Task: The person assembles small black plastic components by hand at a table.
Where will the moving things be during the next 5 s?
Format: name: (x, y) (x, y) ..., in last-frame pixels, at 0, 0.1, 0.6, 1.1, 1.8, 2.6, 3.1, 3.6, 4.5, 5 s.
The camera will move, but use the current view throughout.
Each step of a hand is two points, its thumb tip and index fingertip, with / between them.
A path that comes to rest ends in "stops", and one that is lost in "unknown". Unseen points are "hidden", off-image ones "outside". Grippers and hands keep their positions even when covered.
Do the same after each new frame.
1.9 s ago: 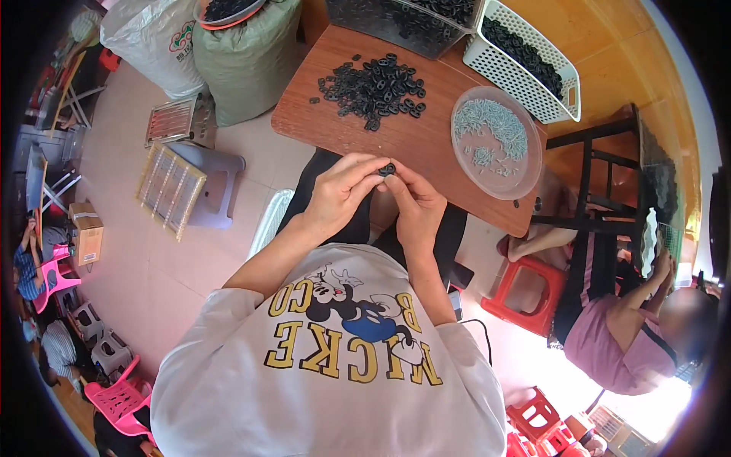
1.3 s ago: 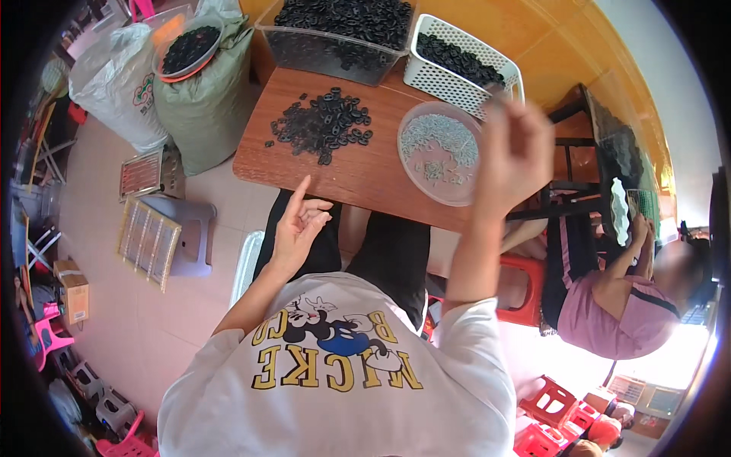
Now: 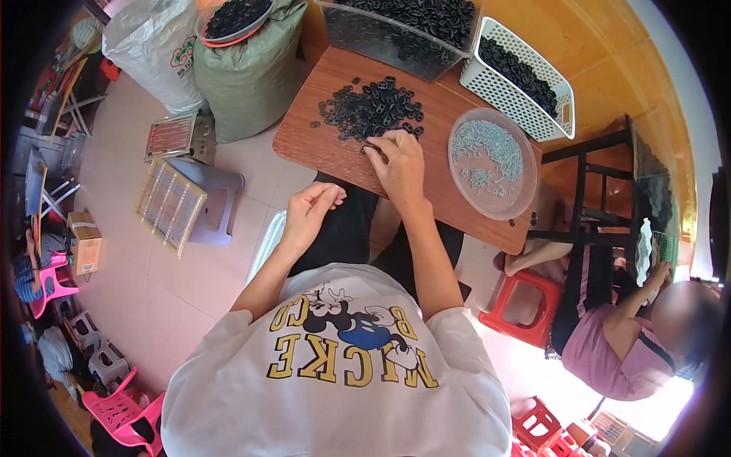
black plastic oval piece: (370, 146) (367, 151) (354, 154) (366, 190) (381, 239) (414, 243) (399, 189) (399, 192) (390, 197) (402, 191)
small metal pin: hidden hidden hidden hidden hidden (469, 157) (391, 179) (395, 190) (387, 196) (400, 191)
left hand: (334, 190)/(343, 194) (330, 190)/(339, 195) (334, 176)/(339, 172) (359, 191)/(364, 189) (473, 153)/(475, 150) (465, 164)/(467, 163) (378, 178)/(383, 171) (386, 188)/(389, 175) (380, 195)/(382, 178) (373, 152)/(368, 145)
right hand: (369, 151)/(374, 143) (367, 155)/(371, 146) (361, 154)/(355, 153) (369, 196)/(367, 189) (385, 238)/(381, 238) (416, 242)/(414, 240) (404, 197)/(405, 187) (402, 200)/(403, 192) (392, 203)/(392, 199) (405, 200)/(405, 193)

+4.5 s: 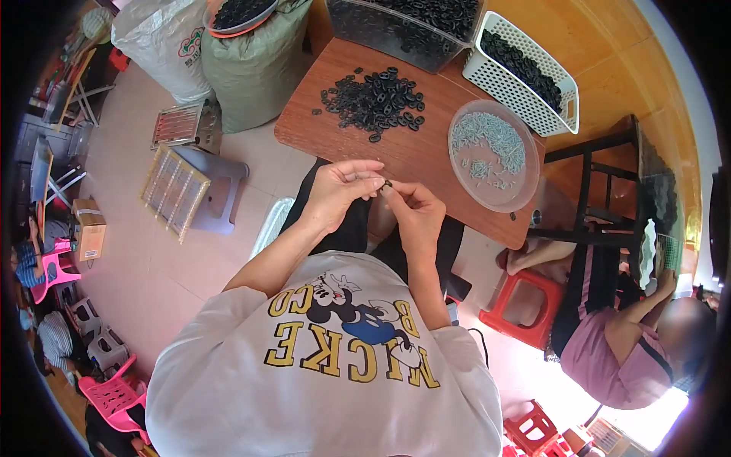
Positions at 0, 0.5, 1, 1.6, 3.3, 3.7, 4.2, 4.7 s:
black plastic oval piece: (387, 183) (400, 178) (397, 173) (394, 175) (391, 181) (390, 185) (405, 176) hidden
black plastic oval piece: (375, 137) (373, 135) (379, 153) (389, 166) (391, 177) (390, 182) (405, 172) hidden
small metal pin: (384, 182) (397, 178) (394, 172) hidden hidden hidden hidden hidden
left hand: (377, 180)/(379, 164) (372, 140)/(367, 133) (372, 155)/(378, 145) (378, 168)/(385, 158) (379, 192)/(387, 171) (379, 193)/(387, 173) (367, 196)/(365, 158) (339, 219)/(343, 205)
right hand: (388, 189)/(389, 185) (401, 186)/(403, 179) (399, 180)/(399, 172) (399, 180)/(400, 171) (392, 192)/(399, 169) (392, 194)/(397, 175) (413, 187)/(423, 168) (475, 113)/(482, 102)

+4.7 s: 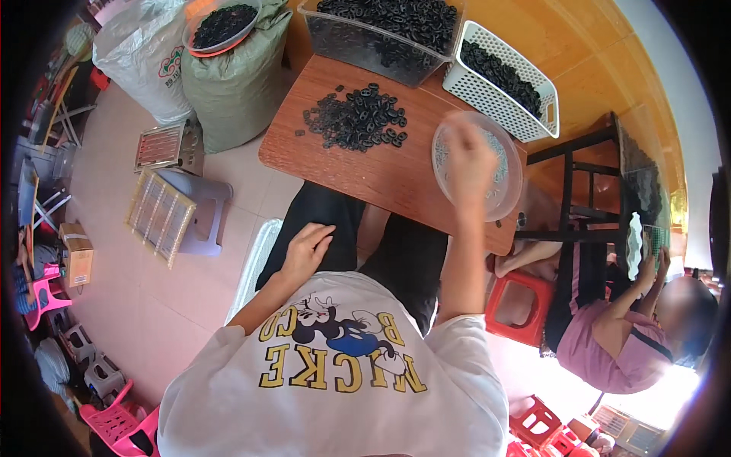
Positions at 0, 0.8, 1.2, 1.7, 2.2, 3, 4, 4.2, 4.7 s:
black plastic oval piece: hidden hidden hidden (390, 236) (386, 220) (386, 228) (412, 228) (442, 204) (418, 195)
small metal pin: hidden hidden hidden hidden hidden hidden (453, 158) (430, 175) (417, 190)
left hand: (327, 239)/(330, 225) (332, 241)/(337, 233) (328, 244)/(332, 236) (366, 205)/(368, 200) (453, 153)/(454, 149) (462, 144)/(460, 140) (447, 152)/(449, 152) (421, 173)/(424, 168) (406, 189)/(409, 182)
right hand: (457, 128)/(464, 116) (347, 150)/(345, 140) (324, 148)/(324, 146) (390, 241)/(394, 234) (388, 227)/(390, 220) (389, 233)/(391, 226) (419, 233)/(417, 223) (446, 208)/(444, 199) (425, 201)/(424, 190)

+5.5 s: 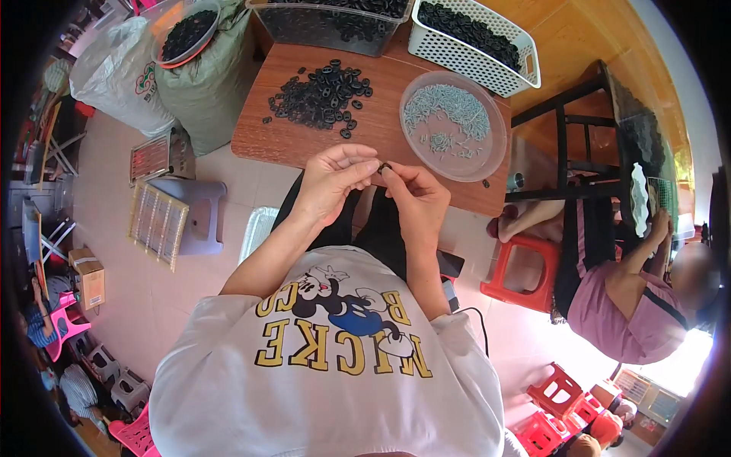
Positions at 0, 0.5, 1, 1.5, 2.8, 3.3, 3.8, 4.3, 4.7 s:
black plastic oval piece: (384, 167) (381, 168) (370, 170) (366, 174) (371, 166) (362, 168) stops
black plastic oval piece: (345, 134) (345, 134) (345, 134) (345, 134) (343, 147) (353, 155) (358, 161) (359, 166) (358, 167)
small metal pin: (380, 166) (378, 168) (368, 170) (364, 175) (367, 164) (361, 165) hidden hidden hidden
left hand: (371, 165)/(373, 152) (367, 165)/(371, 148) (360, 169)/(362, 149) (356, 171)/(356, 153) (335, 151)/(338, 141) (341, 158)/(347, 150) (346, 162)/(350, 153) (350, 173)/(354, 161) (355, 184)/(359, 164)
right hand: (389, 173)/(389, 166) (384, 174)/(385, 167) (372, 176)/(373, 170) (371, 181)/(374, 173) (375, 169)/(373, 162) (367, 171)/(366, 163) (365, 176)/(364, 170) (367, 175)/(370, 159) (364, 177)/(366, 158)

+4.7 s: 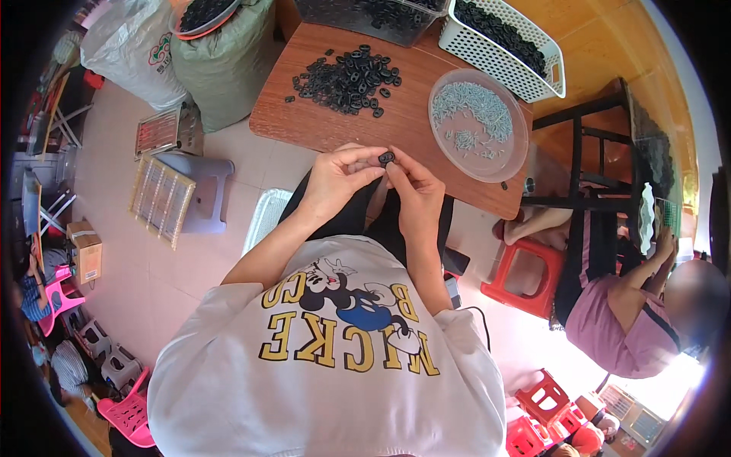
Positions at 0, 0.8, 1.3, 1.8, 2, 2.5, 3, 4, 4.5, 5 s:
black plastic oval piece: (386, 160) (382, 167) (378, 165) (376, 168) (374, 168) (530, 84) hidden hidden hidden hidden
black plastic oval piece: (386, 157) (381, 165) (377, 163) (374, 166) (373, 166) (530, 82) hidden hidden hidden hidden
black plastic oval piece: hidden hidden hidden hidden hidden hidden (358, 110) (398, 198) (399, 196) (404, 202)
left hand: (379, 173)/(386, 153) (373, 179)/(380, 158) (369, 176)/(377, 154) (368, 177)/(374, 158) (367, 177)/(373, 159) (355, 196)/(349, 155) (344, 199)/(346, 195) (430, 145)/(432, 139) (448, 142)/(444, 136) (448, 144)/(447, 143)
right hand: (390, 167)/(392, 148) (386, 173)/(389, 156) (383, 177)/(386, 156) (381, 177)/(383, 159) (380, 177)/(381, 161) (529, 93)/(542, 83) (360, 113)/(361, 109) (401, 205)/(403, 198) (401, 201)/(404, 196) (408, 207)/(405, 200)

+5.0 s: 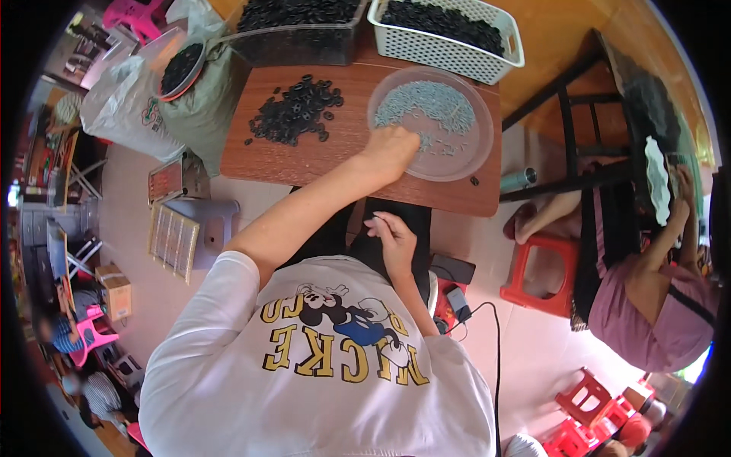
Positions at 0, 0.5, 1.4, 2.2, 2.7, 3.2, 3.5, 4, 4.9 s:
black plastic oval piece: (372, 217) (406, 208) (310, 176) (312, 180) (315, 181) (316, 186) stops
small metal pin: hidden hidden (300, 166) (308, 175) (310, 179) (313, 185) (312, 191) (315, 187) (318, 190)
left hand: (402, 150)/(403, 149) (410, 145)/(412, 141) (289, 169)/(298, 163) (299, 176)/(304, 168) (302, 181)/(307, 173) (303, 185)/(306, 173) (305, 191)/(308, 175) (303, 183)/(306, 169) (307, 184)/(314, 170)
right hand: (376, 222)/(374, 215) (407, 212)/(411, 200) (312, 181)/(313, 171) (313, 185)/(315, 179) (316, 185)/(319, 179) (319, 191)/(321, 182) (318, 197)/(319, 188) (321, 192)/(322, 184) (324, 193)/(325, 188)

